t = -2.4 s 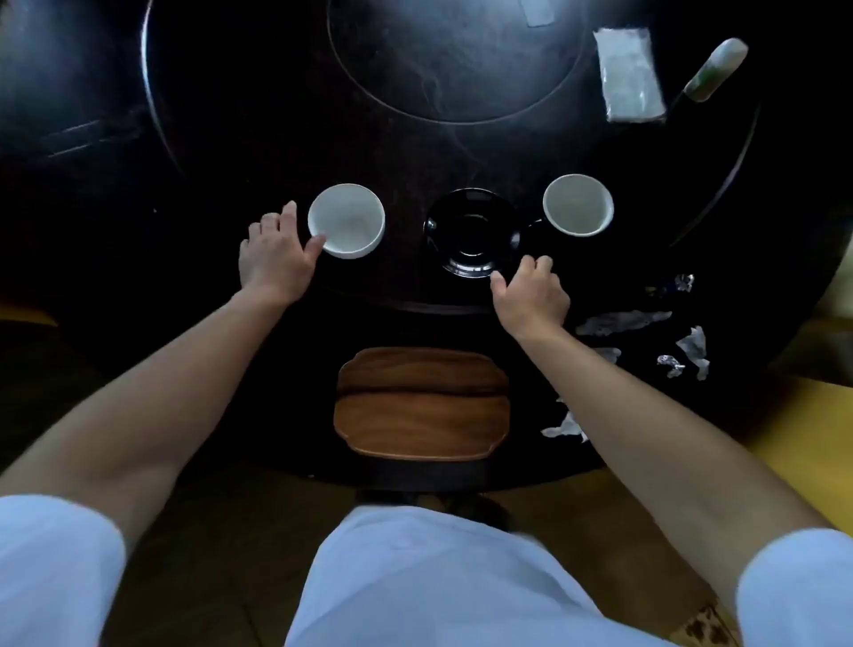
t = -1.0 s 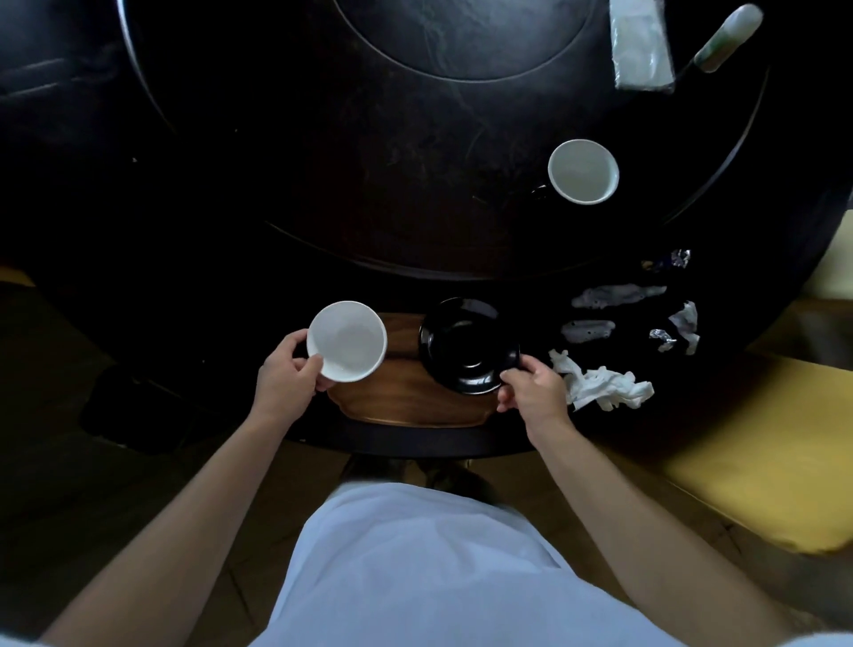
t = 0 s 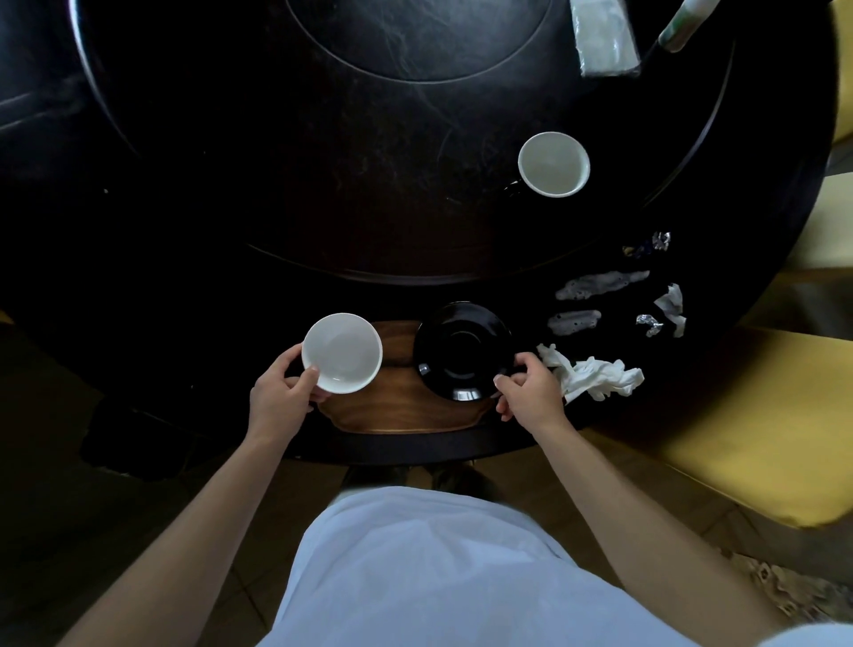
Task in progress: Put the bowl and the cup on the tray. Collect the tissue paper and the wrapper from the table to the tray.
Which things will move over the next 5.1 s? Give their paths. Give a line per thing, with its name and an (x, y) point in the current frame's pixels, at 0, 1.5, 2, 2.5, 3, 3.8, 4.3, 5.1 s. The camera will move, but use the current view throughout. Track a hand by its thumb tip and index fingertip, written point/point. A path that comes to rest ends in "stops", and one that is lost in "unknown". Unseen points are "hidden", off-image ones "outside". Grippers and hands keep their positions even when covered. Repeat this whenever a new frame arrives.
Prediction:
black cup with white inside: (553, 167) (553, 167) (473, 320) (463, 340) stops
large crumpled white tissue: (594, 376) (594, 376) (594, 376) (594, 376) (594, 376) (706, 376) (701, 372) (797, 340)
left hand: (314, 367)/(301, 343) (344, 218)/(335, 183) (347, 218)/(337, 182) (358, 221)/(347, 186) (374, 225)/(377, 196) (568, 403)/(583, 345) (552, 369)/(562, 355) (580, 270)/(574, 263)
right hand: (500, 377)/(507, 363) (515, 189)/(497, 195) (479, 374)/(467, 377) (460, 390)/(451, 387) (462, 396)/(459, 394) (596, 394)/(610, 367) (606, 398)/(612, 385) (681, 378)/(695, 395)

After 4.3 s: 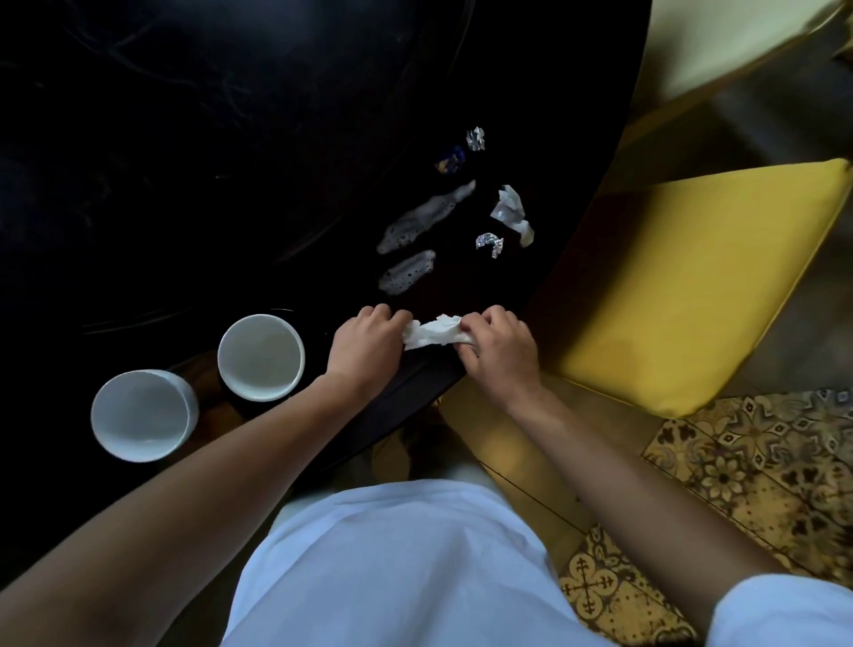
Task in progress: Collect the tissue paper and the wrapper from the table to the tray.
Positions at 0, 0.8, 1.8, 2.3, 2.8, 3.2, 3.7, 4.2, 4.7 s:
large crumpled white tissue: (439, 332) (506, 291) (551, 210) (525, 202) (531, 214) (519, 222) (493, 231) (459, 241) (282, 411)
small ragged piece of white tissue: hidden (326, 225) (461, 101) (461, 125) (460, 149) (410, 141) (335, 143) (155, 257) (144, 524)
blue and silver wrapper: (462, 151) (462, 151) (462, 151) (472, 148) (465, 158) (423, 154) (356, 159) (201, 251) (178, 501)
small grey-white paper scrap: (512, 213) (512, 213) (512, 213) (503, 208) (504, 220) (497, 237) (479, 242) (441, 256) (273, 436)
left hand: (392, 338)/(403, 315) (338, 230)/(334, 221) (449, 144)/(477, 100) (459, 163)/(485, 132) (462, 138)/(461, 137) (424, 140)/(422, 130) (352, 141)/(348, 133) (184, 231)/(170, 225) (149, 516)/(142, 510)
right hand: (464, 344)/(469, 326) (503, 308)/(521, 323) (532, 214)/(551, 199) (521, 208)/(525, 201) (523, 228)/(528, 228) (511, 242)/(513, 230) (485, 240)/(502, 226) (448, 255)/(458, 245) (280, 417)/(288, 407)

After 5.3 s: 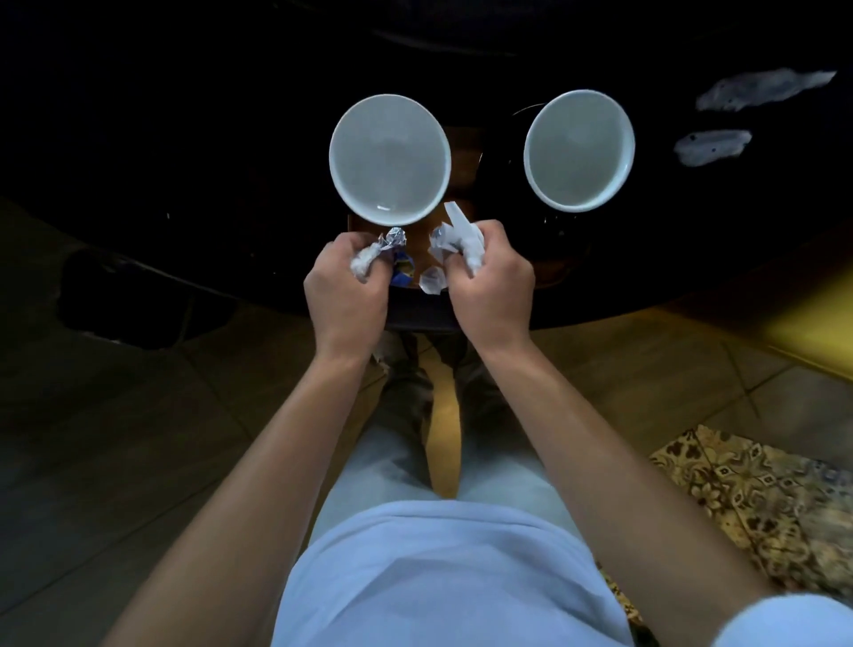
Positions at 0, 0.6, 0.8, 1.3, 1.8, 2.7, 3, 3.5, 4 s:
large crumpled white tissue: (467, 240) (466, 262) (461, 259) (477, 245) (449, 219) (479, 244) (603, 226) outside outside
small ragged piece of white tissue: (367, 259) (368, 251) (377, 262) (402, 254) stops
blue and silver wrapper: (400, 259) (412, 269) (432, 273) (442, 253) stops
small grey-white paper scrap: (443, 245) (435, 242) (447, 224) (467, 206) (475, 211) stops
left hand: (383, 249)/(373, 240) (383, 259)/(353, 232) (386, 264)/(371, 245) (400, 260)/(381, 262) (396, 264)/(379, 260) (396, 264)/(389, 256) (434, 204)/(413, 205) outside outside
right hand: (450, 248)/(463, 237) (434, 274)/(474, 249) (445, 273)/(468, 253) (461, 249)/(480, 245) (450, 242)/(467, 198) (491, 280)/(507, 255) (595, 265)/(620, 250) outside outside

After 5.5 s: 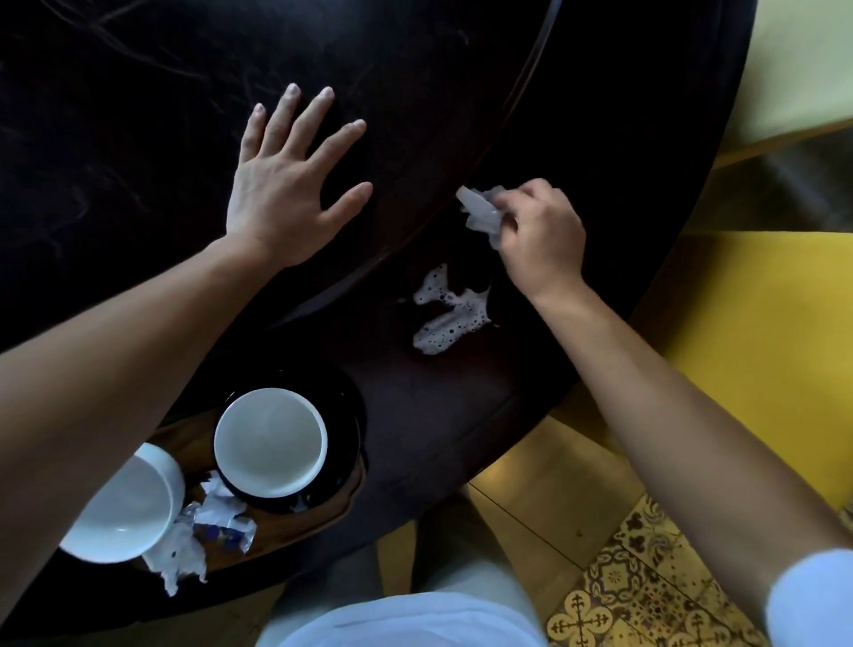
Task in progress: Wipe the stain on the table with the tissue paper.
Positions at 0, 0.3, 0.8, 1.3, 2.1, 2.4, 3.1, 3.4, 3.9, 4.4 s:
large crumpled white tissue: (484, 213) (455, 320) (427, 308) (396, 290) (441, 294) (459, 343) (476, 284) (508, 258) (455, 334) (535, 196)
right hand: (508, 211)/(493, 200) (483, 319)/(464, 310) (453, 303)/(436, 299) (422, 301)/(409, 294) (464, 291)/(453, 279) (496, 341)/(477, 327) (492, 291)/(484, 276) (530, 274)/(516, 251) (475, 344)/(463, 327) (555, 210)/(546, 190)

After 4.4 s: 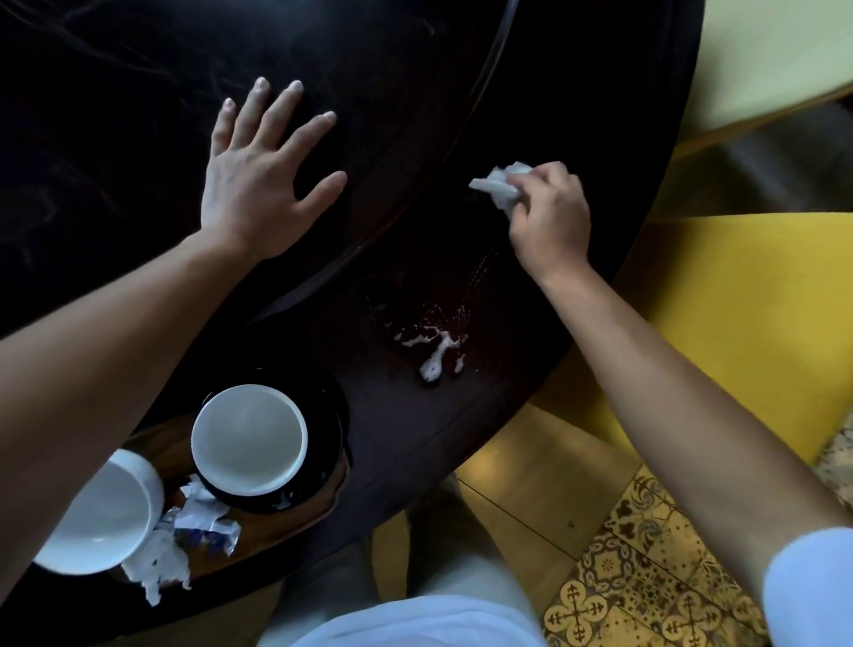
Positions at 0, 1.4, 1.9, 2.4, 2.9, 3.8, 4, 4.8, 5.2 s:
large crumpled white tissue: (503, 187) (441, 343) (499, 234) (442, 323) (585, 171) (470, 280) (486, 262) (474, 291) (476, 280)
right hand: (523, 200)/(513, 181) (453, 347)/(455, 342) (503, 240)/(510, 227) (459, 330)/(454, 317) (602, 174)/(608, 167) (484, 296)/(477, 284) (506, 277)/(501, 264) (496, 312)/(485, 291) (496, 293)/(485, 269)

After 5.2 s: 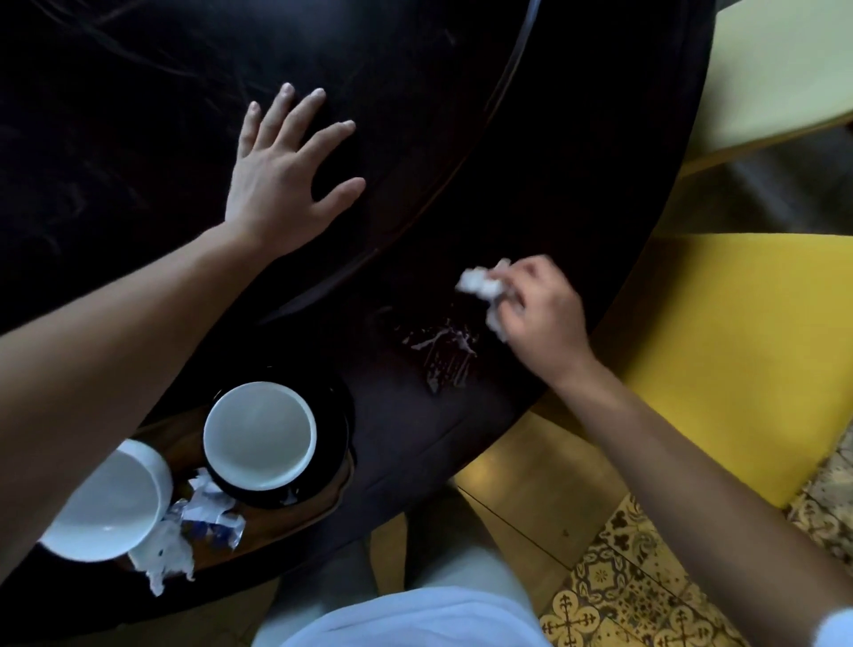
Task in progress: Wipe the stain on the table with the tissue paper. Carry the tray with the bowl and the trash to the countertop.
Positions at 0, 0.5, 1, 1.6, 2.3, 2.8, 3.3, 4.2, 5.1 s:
large crumpled white tissue: (485, 287) (431, 354) (374, 312) (450, 385) (482, 331) (485, 336) (507, 346) (360, 488) (236, 534)
left hand: (357, 177)/(344, 123) (304, 205)/(289, 143) (310, 202)/(294, 143) (321, 266)/(324, 209) (335, 258)/(334, 202) (335, 257)/(334, 201) (269, 272)/(266, 216) (69, 323)/(48, 258) outside
right hand: (504, 301)/(495, 277) (452, 363)/(437, 353) (397, 325)/(381, 316) (465, 400)/(456, 379) (496, 355)/(489, 326) (503, 358)/(496, 332) (519, 370)/(519, 343) (372, 499)/(377, 478) (273, 562)/(252, 539)

